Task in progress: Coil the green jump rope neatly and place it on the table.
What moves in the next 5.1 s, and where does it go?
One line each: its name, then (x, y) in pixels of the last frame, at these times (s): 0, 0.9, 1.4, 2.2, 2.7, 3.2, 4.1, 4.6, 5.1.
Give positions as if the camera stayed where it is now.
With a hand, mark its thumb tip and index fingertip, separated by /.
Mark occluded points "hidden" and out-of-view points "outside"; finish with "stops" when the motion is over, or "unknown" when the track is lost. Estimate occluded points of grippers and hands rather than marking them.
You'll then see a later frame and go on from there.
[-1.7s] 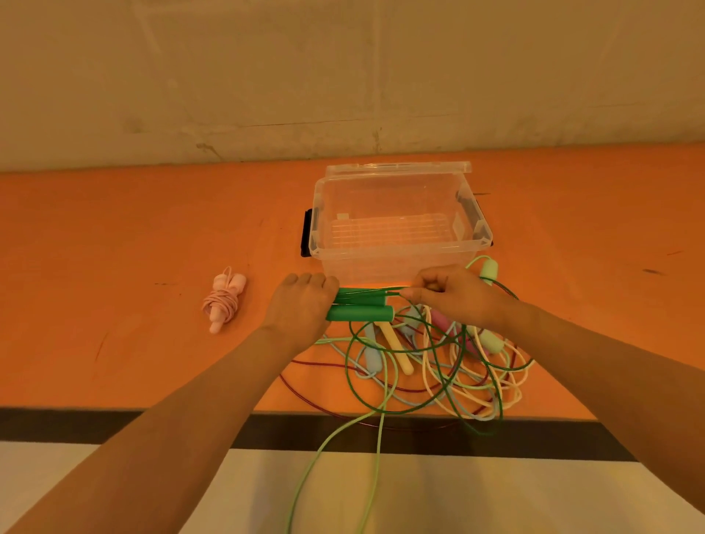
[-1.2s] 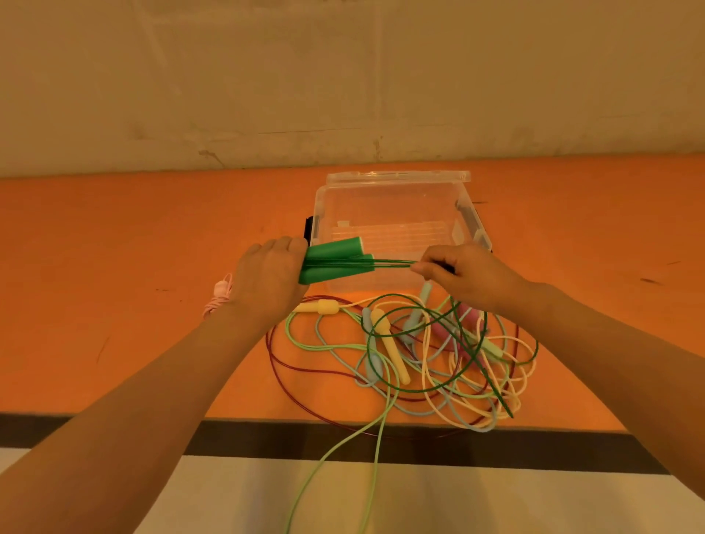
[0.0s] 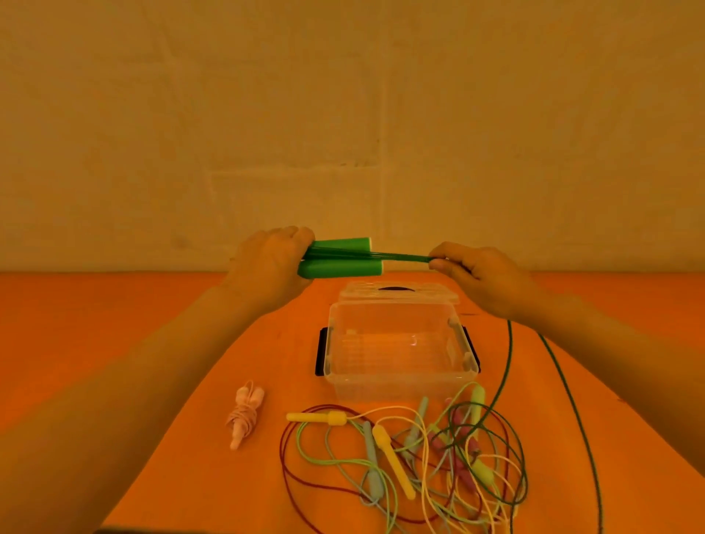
dark green jump rope: (342, 259) (367, 288) (395, 304) (401, 314) (407, 312) (380, 294) (373, 293) (414, 324) (413, 324)
left hand: (312, 261)/(306, 251) (328, 282)/(335, 264) (354, 286)/(364, 274) (382, 311)/(380, 290) (386, 307)/(388, 283) (352, 295)/(349, 279) (343, 286)/(340, 287) (379, 308)/(386, 283) (377, 355)/(394, 304)
right hand: (433, 259)/(424, 261) (448, 307)/(443, 299) (390, 331)/(389, 281) (399, 336)/(402, 296) (412, 337)/(409, 294) (444, 308)/(437, 310) (443, 334)/(436, 322) (445, 291)/(433, 286) (431, 287)/(427, 304)

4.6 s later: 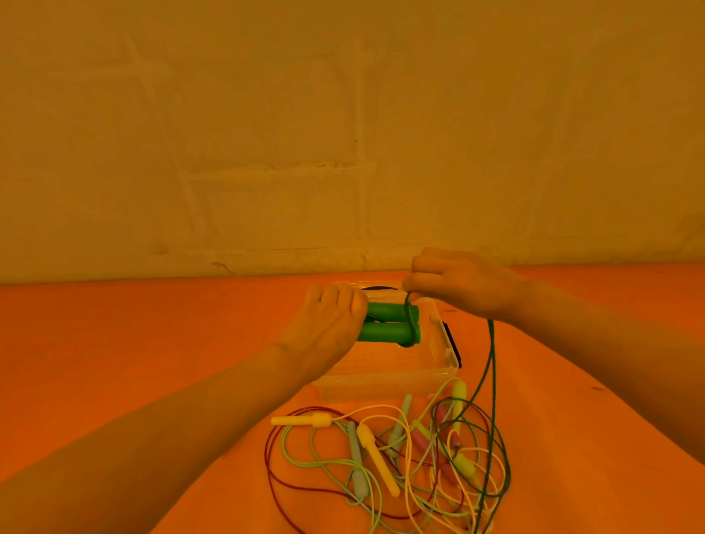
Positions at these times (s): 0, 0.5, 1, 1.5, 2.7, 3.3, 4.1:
dark green jump rope: (384, 324) (384, 324) (379, 312) (399, 323) (361, 276) (337, 258) (371, 300)
left hand: (349, 310)/(357, 284) (350, 355)/(364, 305) (347, 304)/(351, 289) (357, 320)/(357, 310) (343, 287)/(335, 260) (303, 278)/(303, 281) (333, 278)/(343, 266)
right hand: (412, 291)/(402, 286) (400, 287)/(398, 304) (383, 264)/(400, 258) (389, 254)/(404, 252) (390, 281)/(387, 282) (372, 316)/(371, 309) (401, 261)/(398, 261)

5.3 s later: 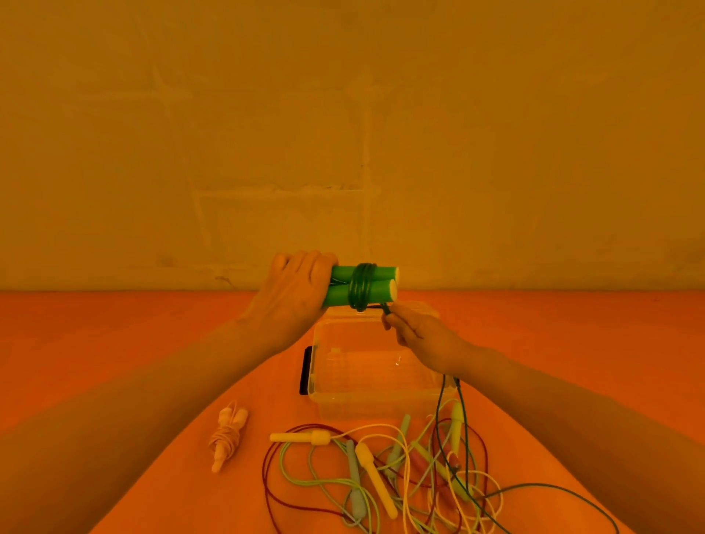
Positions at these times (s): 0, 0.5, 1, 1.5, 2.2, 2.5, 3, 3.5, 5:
dark green jump rope: (355, 286) (321, 252) (329, 266) (394, 319) (404, 341) (393, 314) (392, 321) (402, 327) (322, 243)
left hand: (319, 296)/(330, 267) (284, 275)/(285, 268) (298, 270)/(295, 269) (361, 304)/(358, 301) (365, 323)/(373, 306) (354, 296)/(364, 283) (358, 335)/(368, 297) (383, 343)/(376, 301) (324, 259)/(302, 246)
right hand: (387, 314)/(385, 330) (363, 340)/(354, 324) (385, 328)/(374, 316) (414, 251)/(407, 245) (399, 282)/(395, 280) (418, 295)/(404, 292) (412, 293)/(407, 306) (411, 293)/(400, 302) (425, 314)/(414, 297)

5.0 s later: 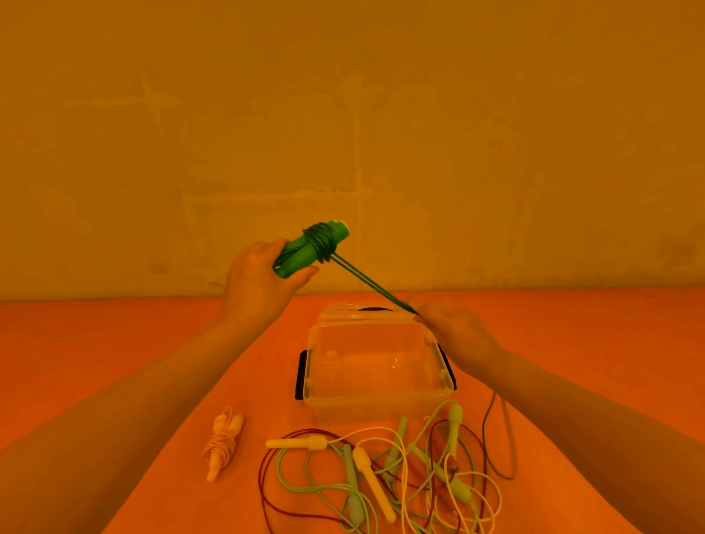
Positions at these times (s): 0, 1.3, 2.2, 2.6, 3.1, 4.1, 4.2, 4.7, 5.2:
dark green jump rope: (312, 247) (413, 316) (355, 253) (311, 220) (363, 289) (411, 313) (400, 310) (374, 283) (322, 232)
left hand: (313, 262)/(292, 249) (395, 334)/(397, 289) (358, 282)/(341, 233) (318, 234)/(289, 212) (349, 303)/(343, 269) (400, 329)/(400, 282) (391, 324)/(391, 278) (375, 315)/(362, 258) (332, 242)/(306, 227)
right hand: (417, 315)/(406, 299) (422, 271)/(414, 268) (395, 274)/(382, 279) (406, 297)/(390, 272) (393, 312)/(379, 301) (433, 266)/(416, 259) (430, 264)/(407, 255) (435, 293)/(407, 277) (404, 307)/(382, 286)

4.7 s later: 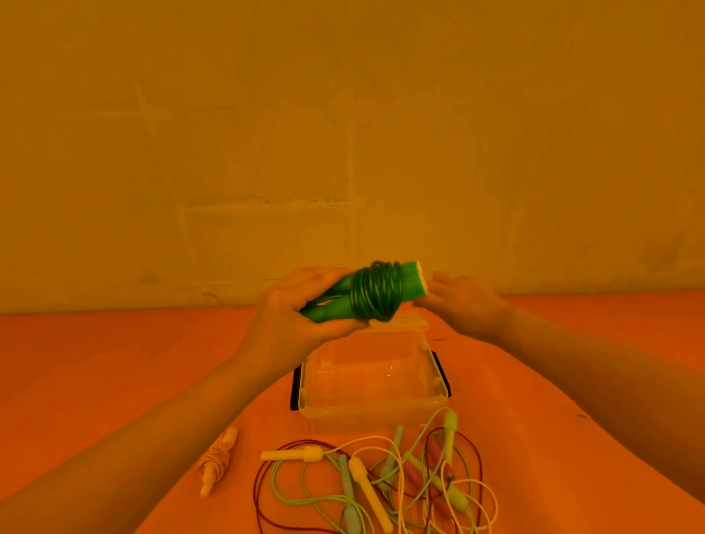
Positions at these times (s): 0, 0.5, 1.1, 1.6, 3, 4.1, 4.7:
dark green jump rope: (369, 293) (317, 243) (370, 308) (401, 341) (390, 336) (362, 282) (405, 310)
left hand: (370, 324)/(358, 269) (328, 253)/(302, 239) (369, 319)/(358, 279) (382, 355)/(394, 307) (366, 349)/(373, 292) (348, 301)/(342, 256) (379, 335)/(388, 286)
right hand: (429, 302)/(401, 286) (399, 316)/(377, 296) (395, 290)/(387, 289) (392, 298)/(382, 296) (431, 290)/(421, 288) (393, 303)/(382, 298) (390, 264)/(389, 268)

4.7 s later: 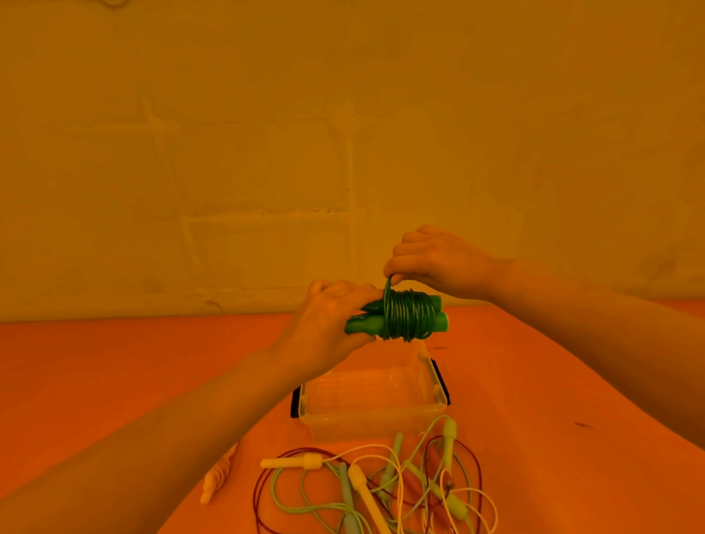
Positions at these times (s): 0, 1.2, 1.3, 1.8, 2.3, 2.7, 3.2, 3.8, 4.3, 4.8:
dark green jump rope: (401, 315) (387, 317) (387, 320) (364, 326) (347, 327) (352, 344) (350, 341) (363, 381) (368, 404) (388, 426)
left hand: (375, 340)/(384, 293) (351, 323)/(363, 294) (348, 319)/(367, 292) (326, 305)/(342, 307) (322, 323)/(324, 296) (364, 366)/(363, 315) (369, 361)/(345, 319) (373, 408)/(347, 368) (387, 432)/(361, 383) (402, 457)/(383, 395)
right hand: (386, 271)/(386, 276) (383, 265)/(371, 261) (381, 269)/(367, 265) (364, 290)/(346, 296) (350, 292)/(334, 295) (340, 347)/(339, 333) (354, 337)/(348, 319) (356, 384)/(368, 319) (372, 383)/(360, 374) (399, 376)/(392, 390)

